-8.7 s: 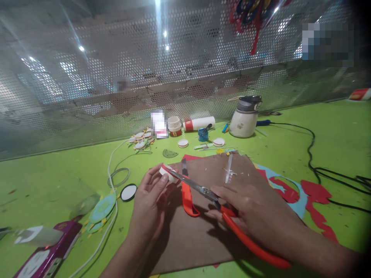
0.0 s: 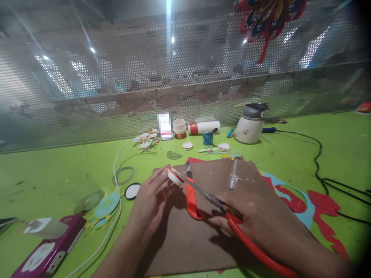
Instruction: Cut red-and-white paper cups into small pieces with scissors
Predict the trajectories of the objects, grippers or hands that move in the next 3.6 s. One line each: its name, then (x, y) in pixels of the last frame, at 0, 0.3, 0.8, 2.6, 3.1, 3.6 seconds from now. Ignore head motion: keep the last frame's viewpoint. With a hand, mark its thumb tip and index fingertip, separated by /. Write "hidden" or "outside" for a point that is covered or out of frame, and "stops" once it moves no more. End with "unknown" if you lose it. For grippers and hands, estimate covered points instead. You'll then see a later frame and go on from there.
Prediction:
left hand: (171, 168)/(173, 168) (176, 172)/(174, 169) (179, 172)/(175, 170) (171, 170)/(171, 170) (176, 172)/(171, 170) (175, 171)/(170, 170)

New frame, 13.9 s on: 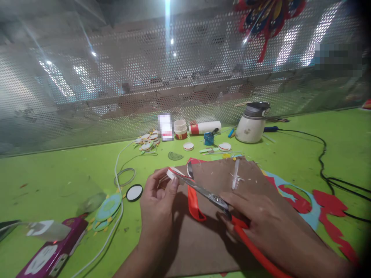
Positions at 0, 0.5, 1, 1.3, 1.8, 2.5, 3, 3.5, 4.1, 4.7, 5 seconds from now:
left hand: (176, 174)/(169, 170) (179, 178)/(171, 170) (180, 176)/(171, 172) (179, 175)/(171, 171) (172, 172)/(176, 169) (179, 173)/(177, 167) (179, 173)/(176, 166) (181, 176)/(175, 167) (185, 177)/(175, 167) (183, 177)/(171, 166) (178, 172)/(172, 166)
right hand: (232, 216)/(228, 217) (234, 217)/(224, 213) (236, 217)/(226, 214) (238, 216)/(224, 212) (241, 215)/(224, 212) (240, 215)/(222, 211) (242, 213)/(221, 208) (247, 218)/(223, 211) (246, 216)/(221, 210) (250, 218)/(225, 213) (248, 217)/(222, 207)

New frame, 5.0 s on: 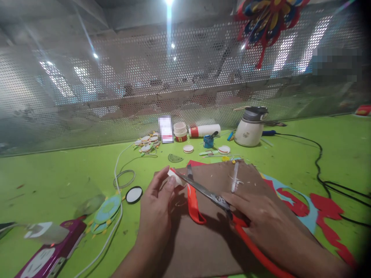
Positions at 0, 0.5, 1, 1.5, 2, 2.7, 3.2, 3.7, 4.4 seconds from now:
right hand: (248, 219)/(222, 210) (244, 217)/(223, 214) (247, 218)/(222, 213) (240, 216)/(223, 210) (241, 218)/(222, 216) (250, 222)/(227, 218) (247, 222)/(224, 218) (238, 214)/(225, 213) (244, 222)/(225, 217)

